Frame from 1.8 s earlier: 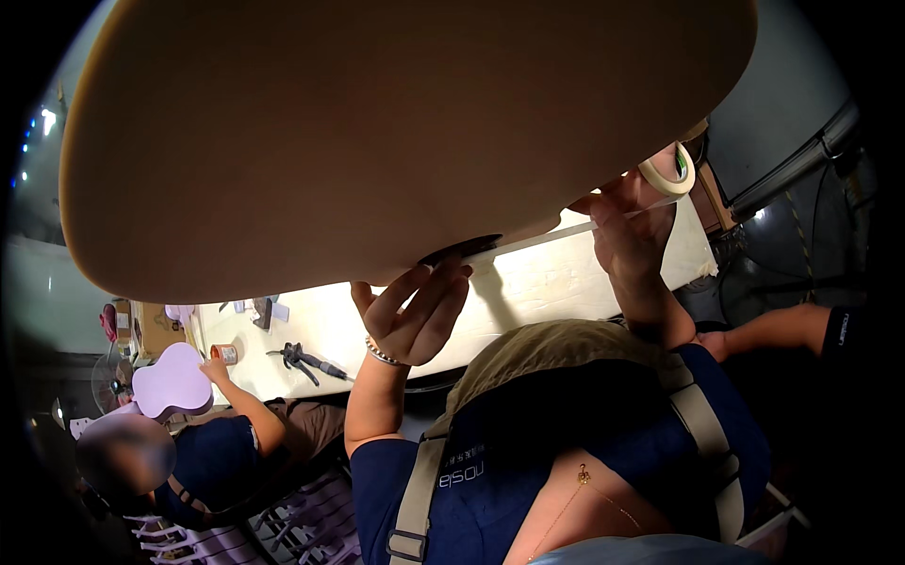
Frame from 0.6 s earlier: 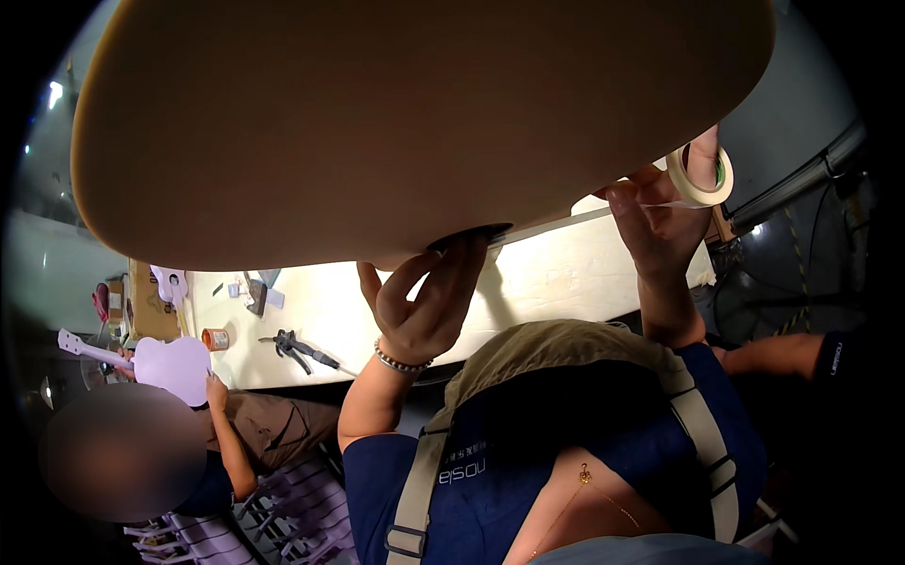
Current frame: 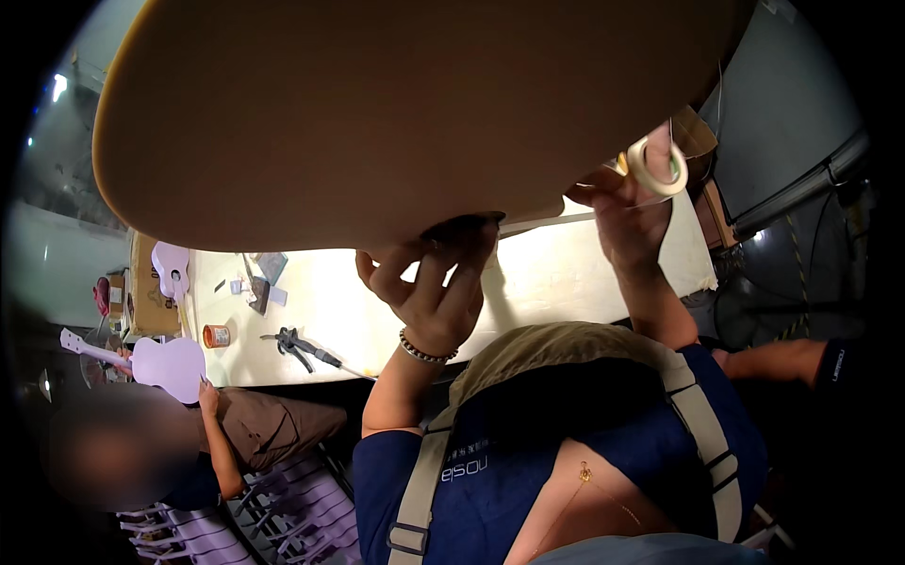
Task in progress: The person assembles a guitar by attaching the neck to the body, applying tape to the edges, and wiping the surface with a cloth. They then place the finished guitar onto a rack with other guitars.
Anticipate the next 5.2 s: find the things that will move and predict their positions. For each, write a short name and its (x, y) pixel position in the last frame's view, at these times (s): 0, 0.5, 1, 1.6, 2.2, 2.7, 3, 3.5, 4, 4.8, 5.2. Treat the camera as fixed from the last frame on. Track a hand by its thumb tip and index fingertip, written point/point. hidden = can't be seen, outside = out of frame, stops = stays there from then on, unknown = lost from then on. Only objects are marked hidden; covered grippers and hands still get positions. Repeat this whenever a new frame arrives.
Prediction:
small unpainted wooden guitar: (417, 134) (272, 183) (446, 255) (448, 254) (451, 253) (447, 258) (447, 258) (450, 258) (452, 258) (457, 250) (508, 252)
narrow roll of cream masking tape: (658, 167) (454, 235) (542, 249) (544, 244) (552, 243) (661, 258) (661, 257) (661, 256) (660, 255) (662, 248) (672, 255)
left hand: (468, 249)/(487, 228) (372, 254)/(362, 245) (475, 292)/(462, 281) (471, 293)/(462, 281) (456, 291)/(461, 283) (449, 295)/(456, 284) (466, 299)/(479, 282) (487, 304)/(502, 275) (530, 301)/(549, 269) (594, 267)/(603, 254) (582, 254)/(581, 254)
right hand: (612, 191)/(659, 109) (431, 273)/(449, 193) (548, 276)/(534, 232) (538, 262)/(537, 240) (542, 266)/(549, 234) (645, 264)/(665, 239) (646, 263)/(665, 240) (643, 262)/(664, 241) (640, 263)/(661, 242) (635, 259)/(654, 238) (615, 251)/(642, 237)

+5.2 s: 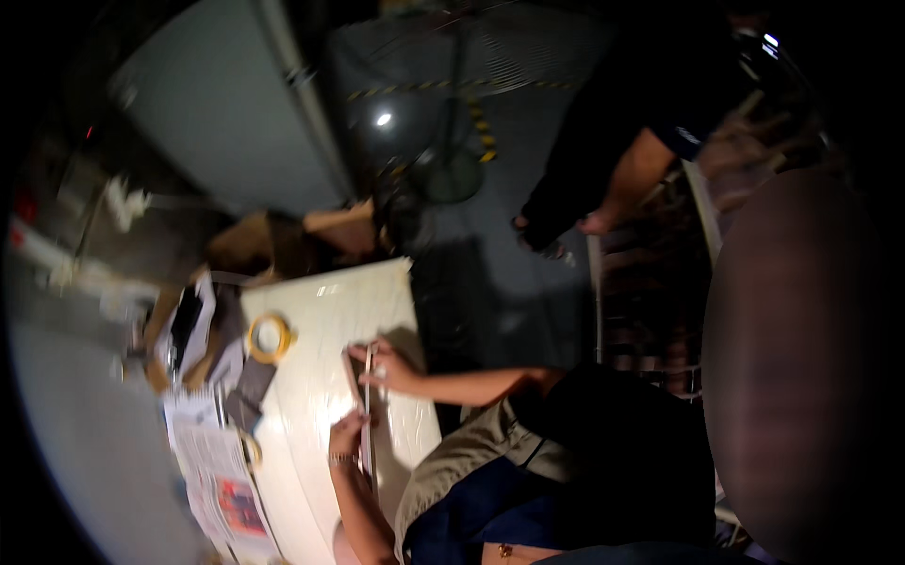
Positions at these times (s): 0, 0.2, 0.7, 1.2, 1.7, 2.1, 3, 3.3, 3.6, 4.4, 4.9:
small unpainted wooden guitar: (361, 494) (363, 442) (356, 446) (363, 469) (371, 457) (370, 458) (352, 546) stops
narrow roll of cream masking tape: (369, 359) (427, 344) (399, 315) (379, 348) stops
left hand: (363, 415)/(364, 409) (361, 416)/(365, 406) (378, 443)/(354, 443) (382, 450)/(360, 451) (382, 463)/(360, 464) (378, 459)/(357, 463) (384, 498)/(367, 498) (385, 544)/(360, 556) (370, 543)/(341, 546) (372, 511)/(350, 508) (385, 434)/(366, 434)
right hand: (363, 381)/(350, 351) (405, 342)/(415, 316) (383, 348)/(379, 332) (385, 449)/(345, 436) (389, 455)/(357, 446) (389, 449)/(358, 443) (391, 420)/(363, 415) (393, 410)/(365, 411) (393, 408)/(365, 411) stops

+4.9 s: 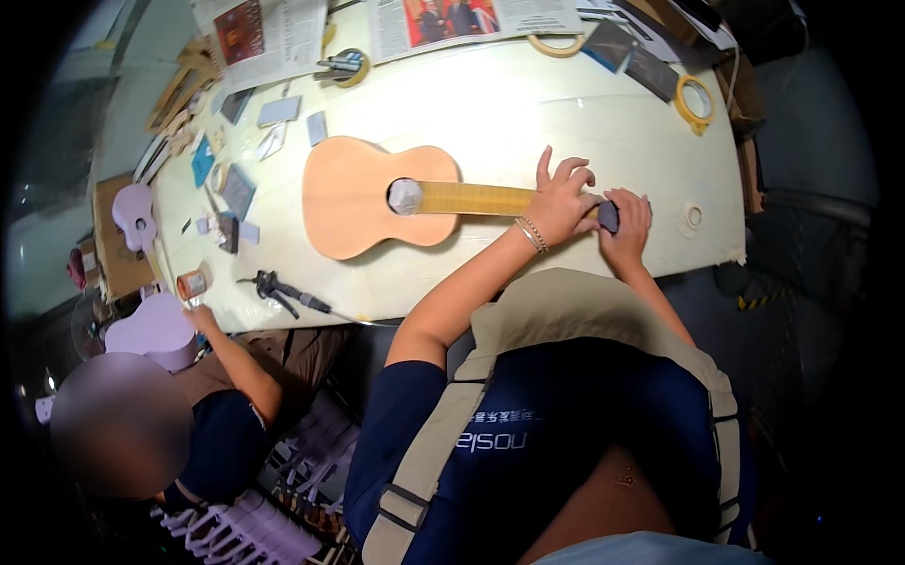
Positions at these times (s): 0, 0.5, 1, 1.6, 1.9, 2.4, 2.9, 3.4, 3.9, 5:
small unpainted wooden guitar: (404, 196) (402, 198) (404, 188) (418, 171) (417, 171) (417, 173) (429, 161) (427, 149) (386, 215) (514, 424)
left hand: (592, 226)/(590, 205) (443, 216)/(443, 186) (400, 244)/(381, 232) (462, 297)/(461, 290) (467, 277)/(465, 265) (469, 278)/(463, 261) (456, 287)/(453, 269) (407, 298)/(377, 299) (384, 305)/(354, 309) (512, 427)/(493, 439)
right hand: (606, 219)/(609, 194) (610, 221)/(610, 195) (585, 253)/(587, 223) (549, 181)/(535, 188) (549, 179)/(537, 187) (551, 179)/(534, 189) (574, 159)/(552, 166) (569, 145)/(549, 150) (616, 165)/(578, 118) (524, 401)/(502, 406)

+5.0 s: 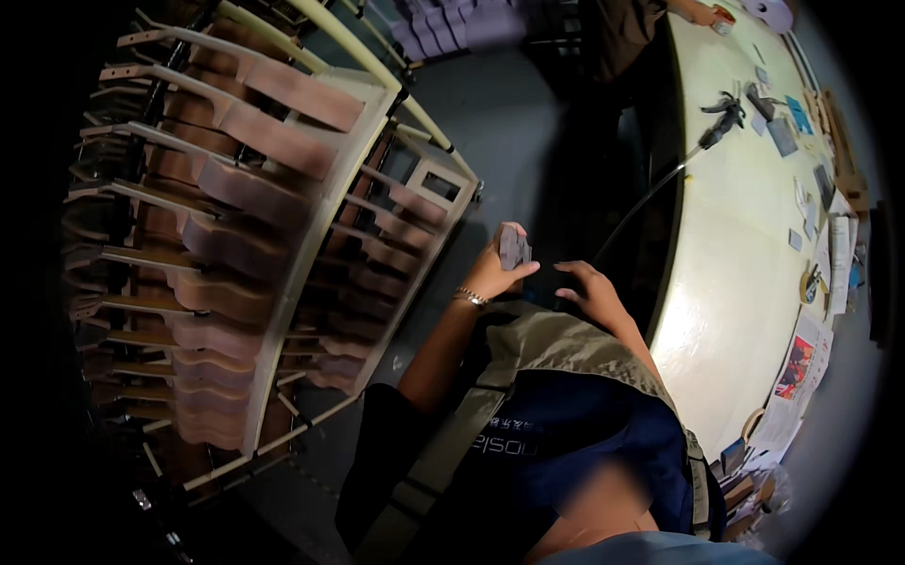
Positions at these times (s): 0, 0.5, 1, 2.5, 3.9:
small unpainted wooden guitar: (515, 261) (470, 214) (426, 172) (432, 175) (416, 183)
wheeled tube-frame rack of guitars: (283, 268) (283, 268) (283, 268) (283, 268) (327, 273)
left hand: (536, 267)/(521, 236) (445, 226)/(424, 217) (393, 178)/(385, 184) (408, 218)/(413, 224) (277, 315)/(275, 298)
right hand: (561, 293)/(562, 266) (605, 309)/(608, 295) (571, 301)/(579, 292) (556, 289)/(572, 280) (380, 17)/(388, 22)

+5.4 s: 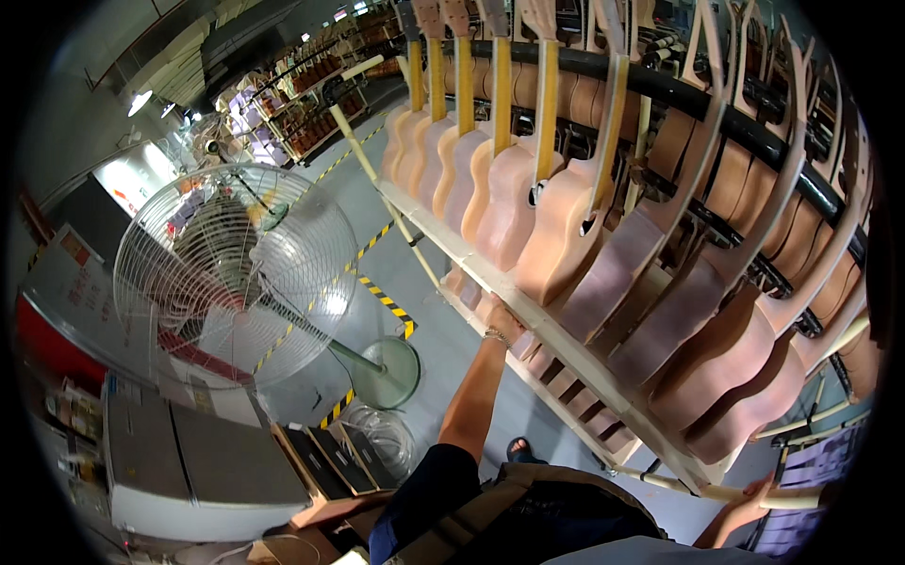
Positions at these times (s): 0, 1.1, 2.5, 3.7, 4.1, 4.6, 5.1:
wheeled tube-frame rack of guitars: (552, 282) (607, 242) (414, 173) (393, 144) (377, 152) (339, 181) (320, 190)
left hand: (490, 292)/(520, 290) (695, 291)/(698, 267) (377, 160)/(396, 160) (406, 104)/(413, 115) (405, 107)/(400, 120) (381, 134)/(376, 137) (336, 136)/(339, 141)
right hand: (773, 478)/(763, 481) (766, 257)/(792, 220) (459, 122)/(462, 127) (427, 98)/(427, 101) (406, 102)/(408, 105) (381, 127)/(381, 130) (339, 141)/(345, 143)

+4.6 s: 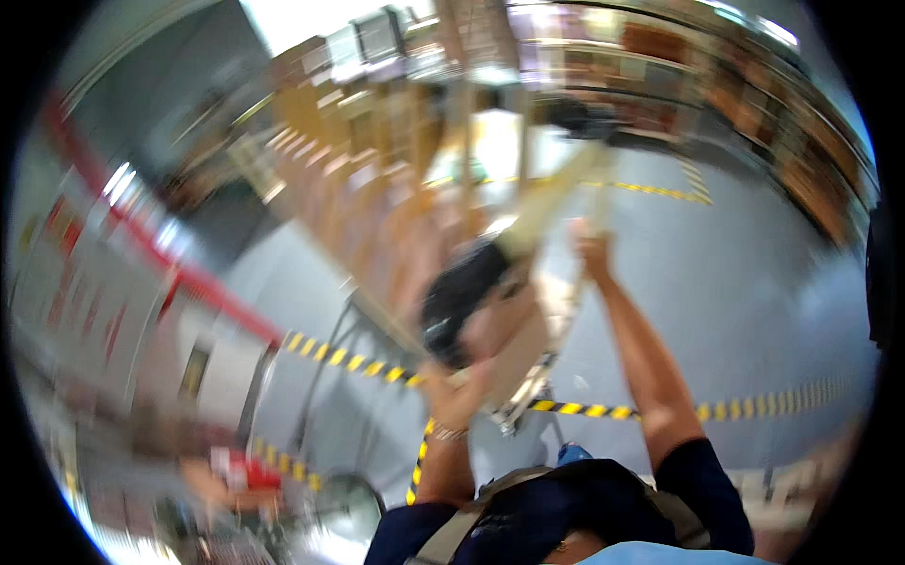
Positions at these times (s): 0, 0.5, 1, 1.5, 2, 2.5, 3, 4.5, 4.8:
small unpainted wooden guitar: hidden hidden hidden hidden (322, 157) (286, 163) (268, 164) (207, 199) (200, 205)
wheeled tube-frame rack of guitars: (438, 247) (403, 221) (359, 175) (320, 147) (286, 140) (257, 149) (242, 153) (190, 191) (183, 199)
left hand: (482, 364)/(465, 355) (405, 240)/(406, 254) (362, 174)/(362, 184) (315, 146)/(315, 153) (272, 140)/(275, 146) (252, 139)/(252, 144) (239, 144)/(240, 147) (187, 180)/(187, 182) (179, 185)/(178, 187)
right hand: (574, 233)/(569, 236) (485, 179)/(494, 188) (421, 143)/(430, 146) (363, 127)/(370, 130) (314, 124)/(319, 126) (286, 131)/(289, 131) (267, 136)/(270, 137) (210, 173)/(213, 173) (204, 179)/(205, 180)

